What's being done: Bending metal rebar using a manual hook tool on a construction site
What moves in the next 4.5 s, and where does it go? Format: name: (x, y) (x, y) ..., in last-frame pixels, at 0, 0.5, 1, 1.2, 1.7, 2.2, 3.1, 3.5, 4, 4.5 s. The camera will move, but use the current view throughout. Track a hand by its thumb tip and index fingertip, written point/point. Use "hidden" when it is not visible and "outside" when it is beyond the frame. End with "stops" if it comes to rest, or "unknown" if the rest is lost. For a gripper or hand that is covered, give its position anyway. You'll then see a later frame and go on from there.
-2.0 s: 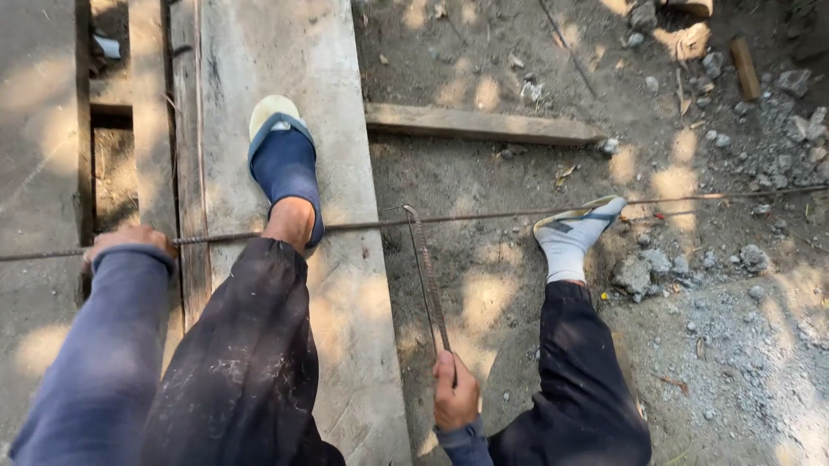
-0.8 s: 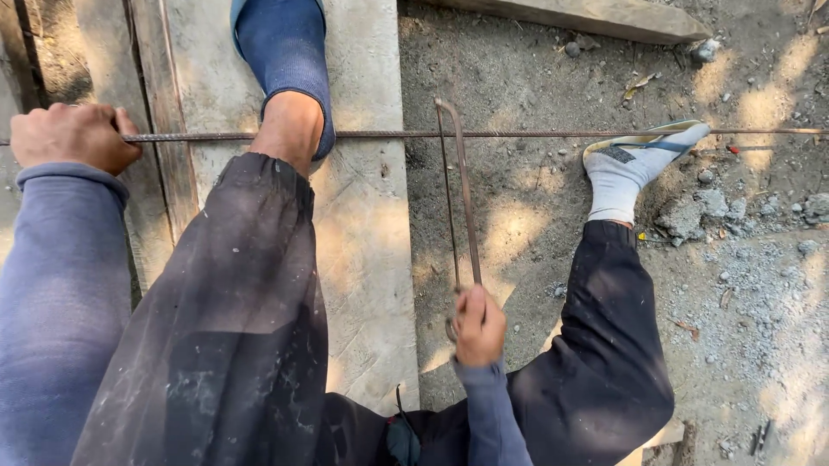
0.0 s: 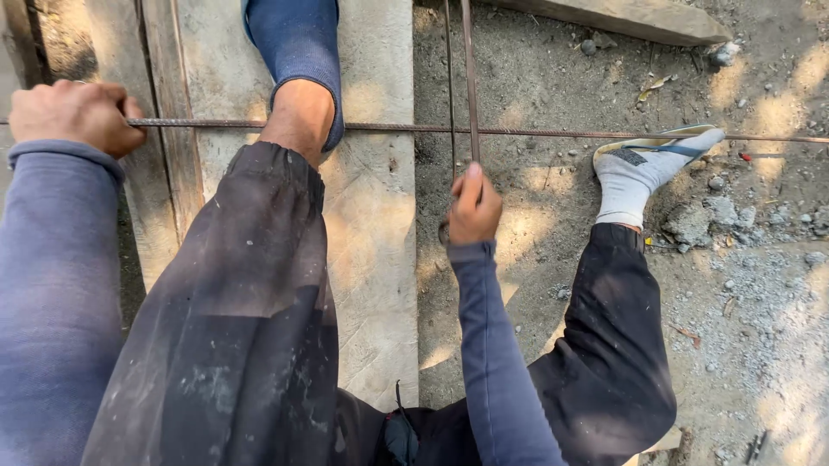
hacksaw with bent rebar frame: (469, 85) (478, 239) (463, 53) (467, 69) (465, 237) (464, 86) (472, 197) (469, 86) (468, 222) (470, 83)
left hand: (136, 105)/(125, 119) (138, 111)/(120, 127) (155, 118)/(144, 121) (150, 120)/(141, 123) (140, 113)/(122, 134) (155, 120)/(145, 125) (147, 120)/(131, 131) (152, 124)/(142, 129) (134, 116)/(111, 138) (153, 119)/(143, 124)
right hand: (477, 171)/(455, 194) (491, 328)/(469, 348) (469, 118)/(452, 150) (475, 145)/(453, 173) (470, 328)/(451, 343) (471, 163)/(452, 188) (481, 283)/(452, 300) (478, 159)/(453, 185) (474, 313)/(452, 328) (481, 155)/(456, 182)

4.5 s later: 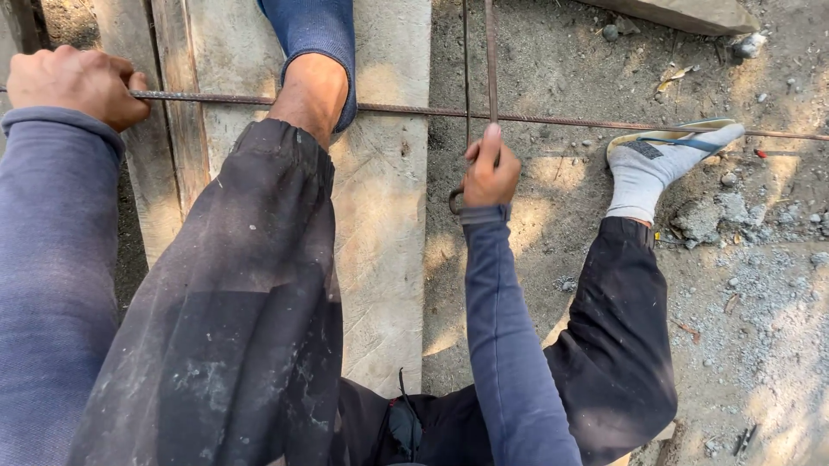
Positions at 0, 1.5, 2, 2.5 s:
hacksaw with bent rebar frame: (487, 54) (481, 84) (477, 171) (466, 172)
left hand: (142, 81)/(131, 85) (132, 75)/(120, 88) (126, 69)/(100, 98) (129, 74)/(110, 94)
right hand: (494, 132)/(466, 160) (478, 167)/(458, 185) (456, 265)/(484, 255) (445, 263)/(442, 273)

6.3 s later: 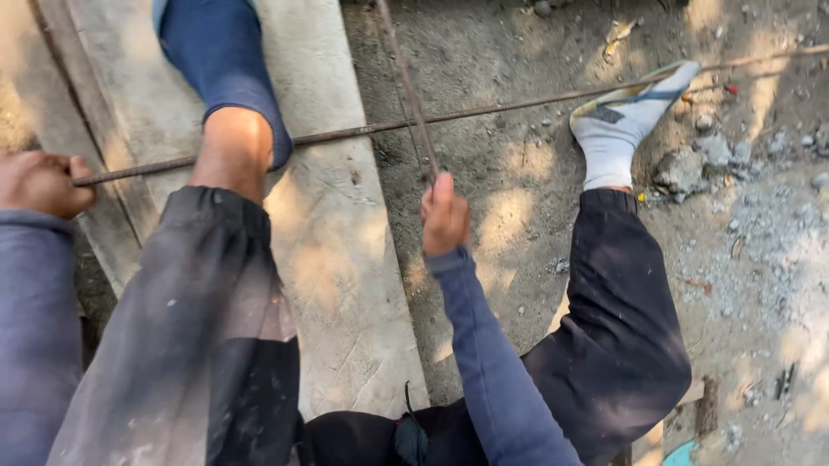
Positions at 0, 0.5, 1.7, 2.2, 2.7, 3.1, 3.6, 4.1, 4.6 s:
hacksaw with bent rebar frame: (411, 97) (488, 177) (433, 191) (359, 242) (418, 230) (455, 223) (459, 213) (447, 194) (440, 131)
right hand: (449, 183)/(429, 220) (508, 291)/(477, 320) (452, 276)/(451, 280) (383, 301)/(378, 278) (425, 305)/(408, 304) (493, 305)/(472, 316) (491, 294)/(471, 306) (473, 271)/(458, 289) (440, 204)/(427, 224)

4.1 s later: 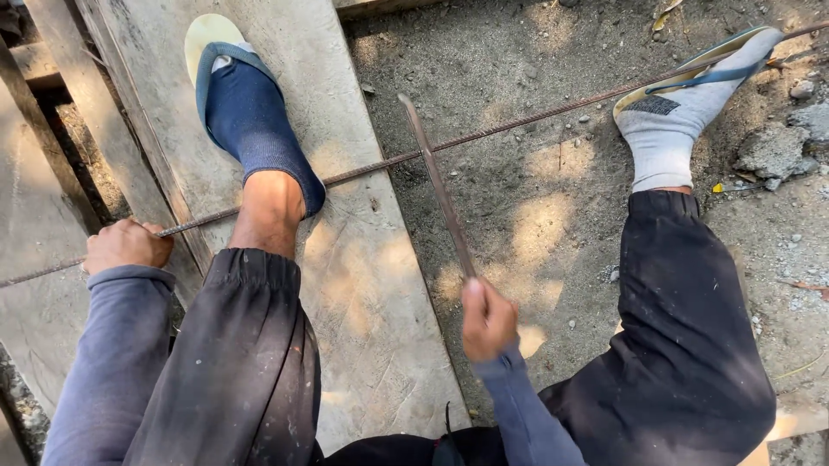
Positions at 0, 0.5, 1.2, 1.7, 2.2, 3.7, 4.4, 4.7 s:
hacksaw with bent rebar frame: (439, 194) (426, 123) (445, 102) (448, 133) (438, 177) (418, 104) (455, 209) (412, 86)
left hand: (153, 228)/(133, 234) (84, 131)/(77, 122) (407, 115)/(388, 123) (409, 117)/(391, 120) (192, 49)/(160, 29) (282, 102)/(261, 38) (284, 92)/(268, 69) (283, 93)/(273, 69)
right hand: (471, 281)/(457, 302) (432, 205)/(424, 228) (446, 169)/(430, 188) (454, 203)/(444, 226) (464, 256)/(461, 289) (452, 189)/(436, 205) (490, 305)/(470, 318) (448, 167)/(434, 185)

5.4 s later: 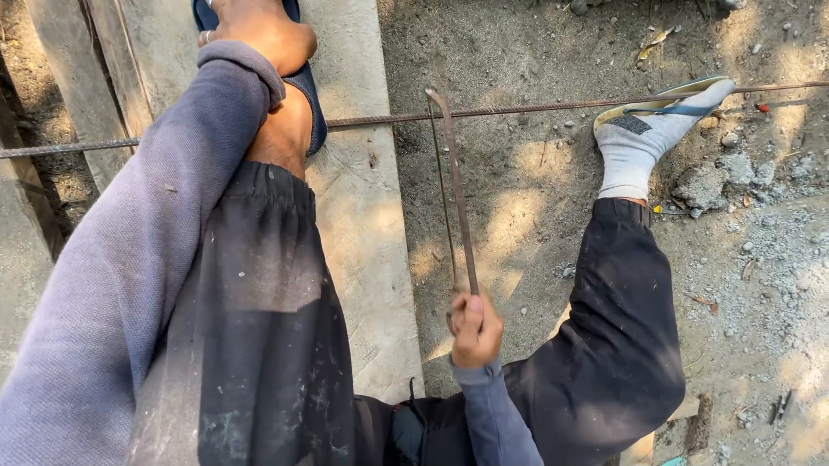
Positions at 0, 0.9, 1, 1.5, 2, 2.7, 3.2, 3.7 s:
hacksaw with bent rebar frame: (457, 201) (439, 102) (449, 155) (454, 200) (401, 217) (461, 152) (447, 104) (480, 196)
left hand: (296, 33)/(274, 3) (293, 39)/outside (299, 41)/outside (305, 35)/outside unknown
right hand: (475, 299)/(452, 307) (455, 201)/(434, 208) (466, 246)/(443, 250) (450, 297)/(452, 286) (417, 321)/(421, 316) (488, 241)/(464, 265) (470, 198)/(453, 226) (507, 285)/(491, 313)

